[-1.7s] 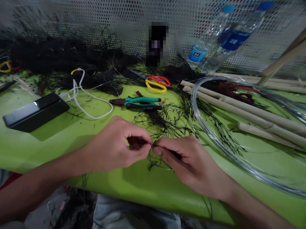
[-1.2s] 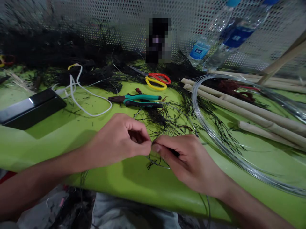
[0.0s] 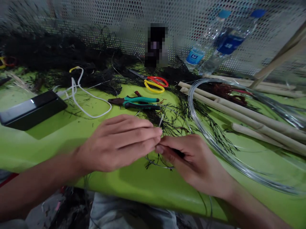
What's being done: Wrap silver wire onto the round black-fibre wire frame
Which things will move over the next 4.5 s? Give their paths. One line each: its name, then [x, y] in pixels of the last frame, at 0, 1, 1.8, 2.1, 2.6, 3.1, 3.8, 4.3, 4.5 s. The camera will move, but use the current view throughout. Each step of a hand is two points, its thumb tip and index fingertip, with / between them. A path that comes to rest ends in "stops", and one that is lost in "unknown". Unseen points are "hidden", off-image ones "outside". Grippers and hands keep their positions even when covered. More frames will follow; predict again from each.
round silver wire frame: [157, 146] [158, 148] [156, 142] [154, 142] [153, 141] [153, 143] [154, 142] [156, 144] [157, 143]
left hand: [149, 147]/[161, 145] [156, 149]/[154, 160] [149, 147]/[148, 142] [148, 147]/[149, 141] [149, 152]/[147, 142] [147, 145]/[146, 146] [150, 142]/[146, 149] [152, 151]/[149, 153] [146, 150]/[150, 153]
right hand: [159, 149]/[170, 164] [165, 149]/[163, 160] [153, 146]/[166, 159] [151, 147]/[167, 158] [152, 145]/[167, 158] [151, 148]/[166, 163] [150, 150]/[165, 164] [154, 146]/[167, 162] [153, 149]/[168, 164]

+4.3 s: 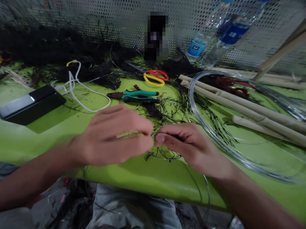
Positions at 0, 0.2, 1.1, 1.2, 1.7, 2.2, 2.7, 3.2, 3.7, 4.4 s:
left hand: [150, 141]/[148, 143] [145, 140]/[149, 143] [151, 136]/[149, 144] [149, 137]/[149, 143] [148, 139]/[153, 141] [147, 139]/[151, 137] [157, 139]/[146, 140] [145, 143]/[151, 146] [146, 137]/[155, 132] [153, 136]/[154, 140]
right hand: [153, 136]/[166, 152] [152, 139]/[167, 154] [151, 139]/[161, 152] [151, 140]/[161, 154] [153, 143]/[160, 156] [154, 141]/[159, 154] [151, 144]/[157, 156] [156, 138]/[162, 151] stops

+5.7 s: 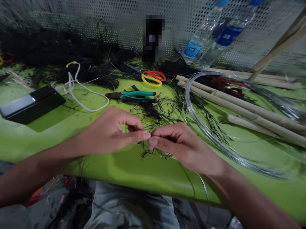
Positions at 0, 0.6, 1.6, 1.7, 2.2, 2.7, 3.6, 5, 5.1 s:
round silver wire frame: [151, 134] [150, 132] [150, 131] [150, 131] [142, 139] [153, 131] [148, 133] [149, 135] [154, 134]
left hand: [151, 135]/[142, 141] [144, 131]/[146, 133] [148, 132]/[147, 132] [148, 132]/[146, 133] [143, 126]/[137, 125] [141, 131]/[148, 131] [147, 132]/[146, 142] [159, 134]/[143, 139] [154, 132]/[145, 134]
right hand: [147, 144]/[154, 156] [150, 133]/[154, 148] [147, 135]/[153, 149] [147, 137]/[155, 149] [146, 140]/[159, 154] [151, 135]/[167, 148] [150, 134]/[156, 148] [147, 140]/[153, 150] [148, 138]/[154, 150]

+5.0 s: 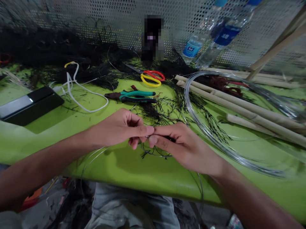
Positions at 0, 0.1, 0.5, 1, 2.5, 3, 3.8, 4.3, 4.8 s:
round silver wire frame: [149, 135] [153, 135] [156, 131] [149, 135] [150, 135] [152, 133] [149, 134] [147, 136] [150, 135]
left hand: [159, 135]/[143, 139] [154, 133]/[145, 134] [143, 134]/[151, 132] [145, 135]/[144, 136] [150, 132]/[143, 131] [141, 139]/[147, 139] [147, 132]/[145, 137] [144, 133]/[145, 137] [144, 135]/[145, 135]
right hand: [147, 140]/[153, 151] [148, 139]/[154, 151] [149, 135]/[155, 147] [146, 139]/[153, 152] [147, 138]/[154, 153] [149, 137]/[157, 151] [147, 137]/[158, 150] [147, 141]/[154, 153] [146, 140]/[154, 153]

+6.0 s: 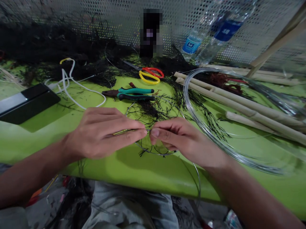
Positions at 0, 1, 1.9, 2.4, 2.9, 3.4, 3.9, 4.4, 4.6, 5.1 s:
round silver wire frame: [149, 130] [146, 131] [147, 130] [148, 130] [151, 128] [149, 130] [147, 133] [147, 133] [147, 137] [148, 131]
left hand: [137, 135]/[144, 138] [142, 131]/[143, 135] [144, 130]/[141, 132] [145, 131]/[140, 134] [136, 128]/[148, 128] [145, 129]/[148, 131] [139, 127]/[140, 132] [145, 136]/[141, 133] [148, 139]/[142, 140] [144, 134]/[142, 130]
right hand: [147, 133]/[153, 146] [145, 137]/[151, 148] [154, 132]/[156, 140] [157, 132]/[158, 141] [159, 128]/[163, 138] [158, 131]/[161, 140] [154, 134]/[158, 143] [154, 134]/[159, 144] [155, 137]/[158, 146] [155, 134]/[161, 144]

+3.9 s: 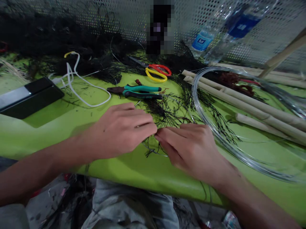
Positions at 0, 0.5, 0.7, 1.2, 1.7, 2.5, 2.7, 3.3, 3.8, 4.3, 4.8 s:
left hand: [148, 128]/[148, 133] [154, 138]/[149, 134] [158, 141]/[151, 141] [154, 135]/[152, 131] [159, 136]/[151, 140] [151, 133]/[157, 140] [147, 130]/[156, 135] [155, 129]/[152, 134] [152, 132]/[152, 132] [146, 140]/[148, 139] [152, 137]/[149, 136]
right hand: [163, 135]/[166, 144] [164, 135]/[168, 146] [165, 139]/[168, 149] [165, 135]/[171, 146] [164, 138]/[169, 150] [165, 134]/[175, 148] [165, 134]/[177, 148] [165, 136]/[166, 144] [164, 136]/[168, 147] [160, 135]/[176, 151] [163, 140]/[181, 153]

